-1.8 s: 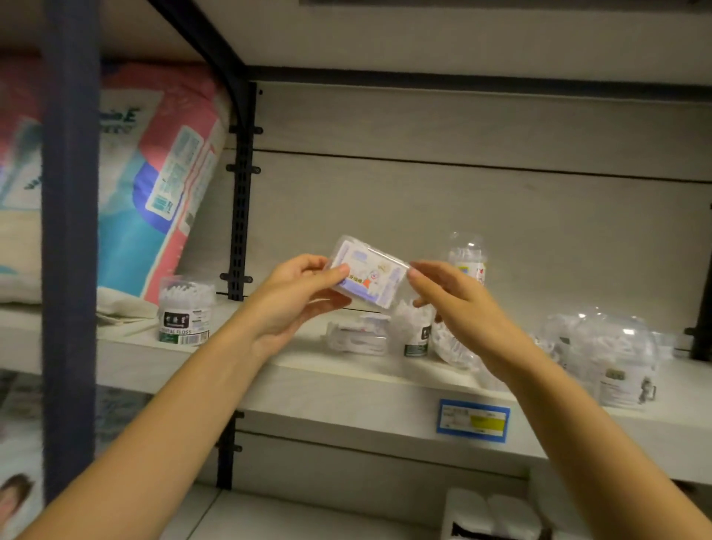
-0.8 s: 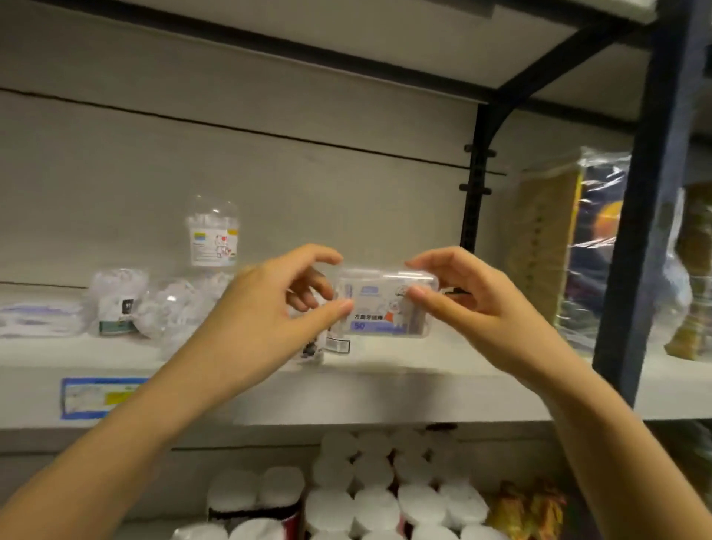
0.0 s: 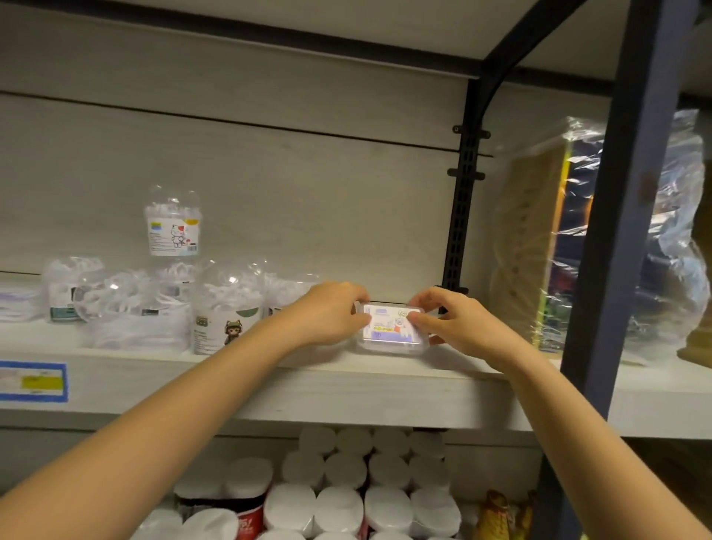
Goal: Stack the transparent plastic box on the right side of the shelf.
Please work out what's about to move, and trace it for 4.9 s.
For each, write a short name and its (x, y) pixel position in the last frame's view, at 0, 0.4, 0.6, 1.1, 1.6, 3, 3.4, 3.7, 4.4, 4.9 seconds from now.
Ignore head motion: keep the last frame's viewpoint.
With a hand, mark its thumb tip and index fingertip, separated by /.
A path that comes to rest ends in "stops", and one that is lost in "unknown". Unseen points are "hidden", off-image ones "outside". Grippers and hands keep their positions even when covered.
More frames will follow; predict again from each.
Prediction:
clear flat floss box, purple label: (17, 306) (17, 306) (17, 306) (5, 306) outside (396, 318) (402, 316) stops
cylindrical floss jar, black-green label: (70, 289) (70, 289) (70, 289) (70, 289) (70, 289) (70, 289) (70, 289) (70, 289) (16, 274) outside
left hand: (371, 308)/(370, 299) (356, 301)/(354, 309) (213, 260)/(229, 272) outside/(12, 252) outside (394, 325)/(385, 308) (266, 262)/(265, 272) (14, 301)/(28, 310) (52, 278)/(69, 254) outside
right hand: (407, 311)/(403, 308) (409, 302)/(400, 292) (347, 250)/(352, 212) outside/(10, 257) outside (393, 323)/(395, 297) (298, 281)/(296, 279) (74, 316)/(77, 317) (26, 229)/(79, 238) outside

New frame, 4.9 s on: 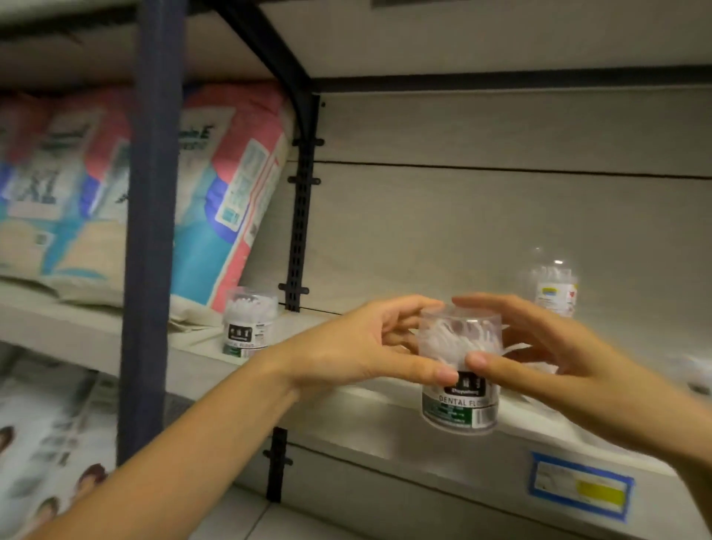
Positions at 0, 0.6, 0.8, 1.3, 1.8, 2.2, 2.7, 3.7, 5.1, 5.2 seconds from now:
clear flat floss box, purple label: hidden hidden (354, 333) (354, 333) (354, 333) (416, 339) (246, 313) outside outside outside
cylindrical floss jar, black-green label: (249, 324) (252, 325) (255, 326) (283, 315) (283, 315) (281, 303) stops
cylindrical floss jar, black-green label: (461, 369) (300, 300) (288, 327) (306, 319) (316, 313) stops
left hand: (442, 379)/(462, 320) (256, 304)/(269, 281) (245, 310)/(261, 283) (261, 292)/(274, 283) (271, 271)/(287, 260) (352, 311)/(361, 310) (319, 309)/(346, 302) outside/(645, 427) outside outside
right hand: (483, 363)/(447, 298) (294, 290)/(319, 248) (281, 314)/(304, 280) (304, 310)/(317, 286) (365, 299)/(374, 267) (450, 365)/(460, 354) (339, 365)/(342, 291) outside outside outside

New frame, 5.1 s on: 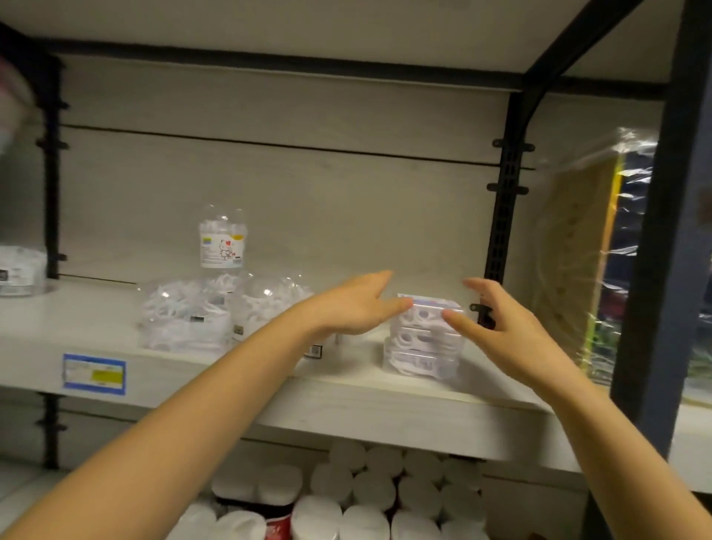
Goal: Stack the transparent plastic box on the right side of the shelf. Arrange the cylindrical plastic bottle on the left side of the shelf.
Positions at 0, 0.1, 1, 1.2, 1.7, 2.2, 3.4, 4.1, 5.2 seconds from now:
domed floss bottle, bear label: (258, 306) (258, 306) (245, 314) (193, 249) outside outside (51, 275) stops
domed floss bottle, white cartoon label: (172, 303) (172, 303) (172, 303) (172, 303) (172, 303) (172, 303) (172, 303) (170, 308) (52, 234)
left hand: (411, 299)/(395, 279) (392, 275)/(394, 261) (98, 316)/(101, 311) (111, 282)/(150, 234) outside/(44, 280) outside (40, 277)/(69, 243) (155, 313)/(199, 279) (15, 192)/(75, 199)
right hand: (443, 310)/(456, 279) (456, 300)/(464, 269) (200, 296)/(263, 255) (127, 226)/(227, 193) outside outside (33, 269)/(99, 240) (203, 279)/(189, 257) (0, 237)/(80, 184)

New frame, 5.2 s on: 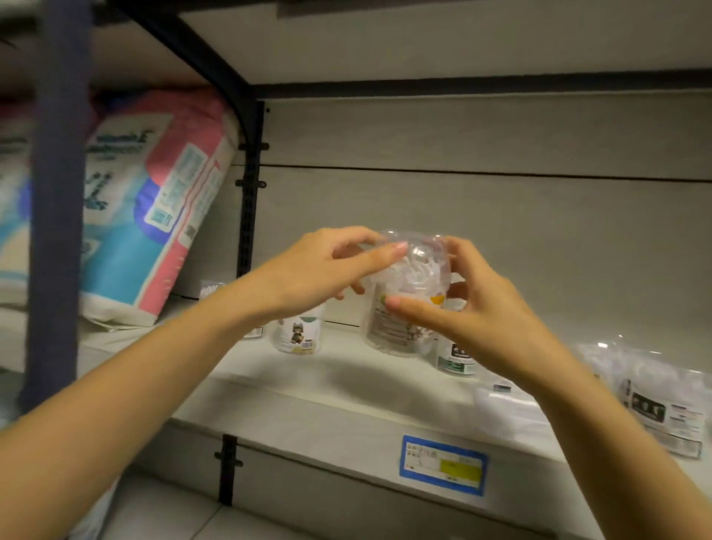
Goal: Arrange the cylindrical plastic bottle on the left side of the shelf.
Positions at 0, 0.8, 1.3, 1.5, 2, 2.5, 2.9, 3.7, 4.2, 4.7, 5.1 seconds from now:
domed floss bottle, white cartoon label: (406, 294) (342, 331) stops
domed floss bottle, white cartoon label: (465, 280) (465, 280) (465, 281) (465, 281) (463, 253) (388, 256) (316, 315) (324, 335) stops
cylindrical floss jar, black-green label: (456, 352) (456, 352) (456, 352) (456, 352) (456, 352) (456, 352) (456, 352) (456, 352) (458, 344) (495, 296) (449, 339)
left hand: (405, 250)/(410, 250) (334, 308)/(346, 282) (393, 246)/(392, 233) (467, 266)/(437, 237) (476, 262)/(456, 237) (392, 272)/(380, 233) (313, 325)/(314, 279) (390, 290)/(387, 270) (468, 336)/(450, 306) (504, 280)/(485, 270) (465, 326)/(444, 293)
right hand: (386, 303)/(414, 233) (322, 323)/(354, 281) (402, 269)/(407, 238) (507, 258)/(509, 232) (494, 273)/(477, 251) (397, 258)/(415, 199) (309, 315)/(340, 269) (443, 301)/(443, 290) (465, 335)/(472, 320) (504, 272)/(494, 251) (490, 320)/(456, 282)

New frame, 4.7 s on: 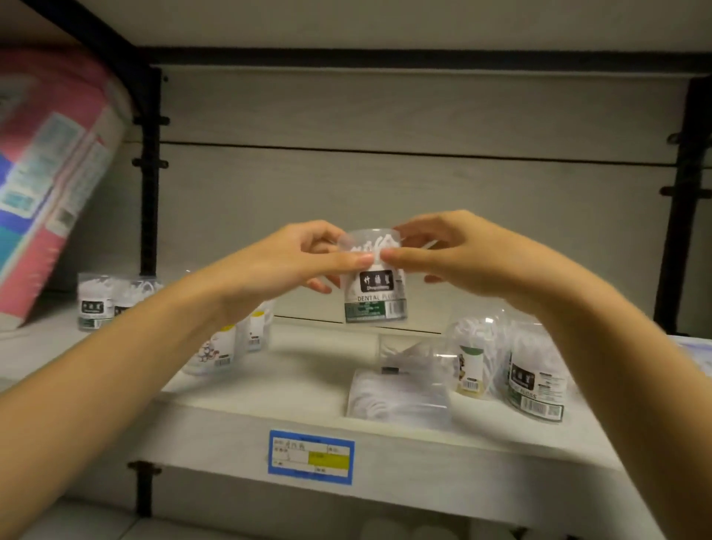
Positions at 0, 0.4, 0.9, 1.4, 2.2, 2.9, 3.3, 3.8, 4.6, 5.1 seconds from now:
cylindrical floss jar, black-green label: (373, 276) (299, 324) outside outside (28, 311) (34, 314) stops
cylindrical floss jar, black-green label: (540, 373) (540, 373) (540, 373) (540, 373) (540, 373) (540, 373) (547, 375) (591, 330) (285, 373) outside
left hand: (375, 258)/(369, 249) (313, 308)/(312, 275) outside/(47, 250) outside/(24, 232) (19, 284)/(54, 257) (368, 318)/(384, 318) (449, 327)/(475, 328) (548, 297)/(543, 282) (283, 346)/(312, 317) outside/(5, 260)
right hand: (375, 250)/(380, 229) (325, 300)/(319, 261) outside/(48, 237) outside/(33, 227) (38, 296)/(70, 254) (476, 320)/(463, 300) (530, 343)/(562, 301) (617, 325)/(573, 278) (286, 353)/(303, 282) outside/(12, 239)

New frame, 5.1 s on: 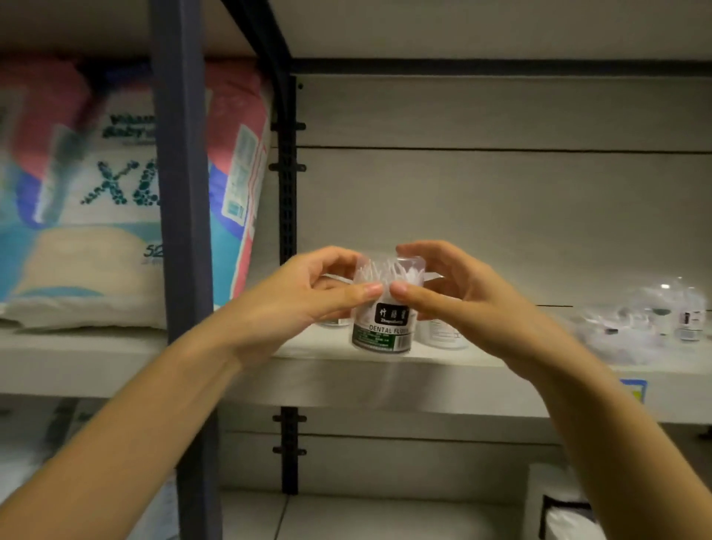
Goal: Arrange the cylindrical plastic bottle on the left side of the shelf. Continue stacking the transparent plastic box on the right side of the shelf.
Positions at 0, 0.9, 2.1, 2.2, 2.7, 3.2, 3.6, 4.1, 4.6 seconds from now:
clear flat floss box, purple label: (621, 349) (621, 349) (621, 349) (635, 352) (640, 307) (695, 322) outside outside outside
cylindrical floss jar, black-green label: (387, 304) (327, 310) (397, 307) (397, 307) (397, 307) hidden hidden hidden hidden
left hand: (384, 288)/(384, 260) (326, 286)/(328, 266) (644, 341)/(614, 318) (652, 346)/(611, 322) (643, 265)/(640, 303) outside/(706, 339) outside outside outside
right hand: (398, 288)/(390, 243) (321, 297)/(341, 270) (689, 333)/(669, 318) (683, 339)/(655, 322) outside/(672, 303) outside outside outside outside

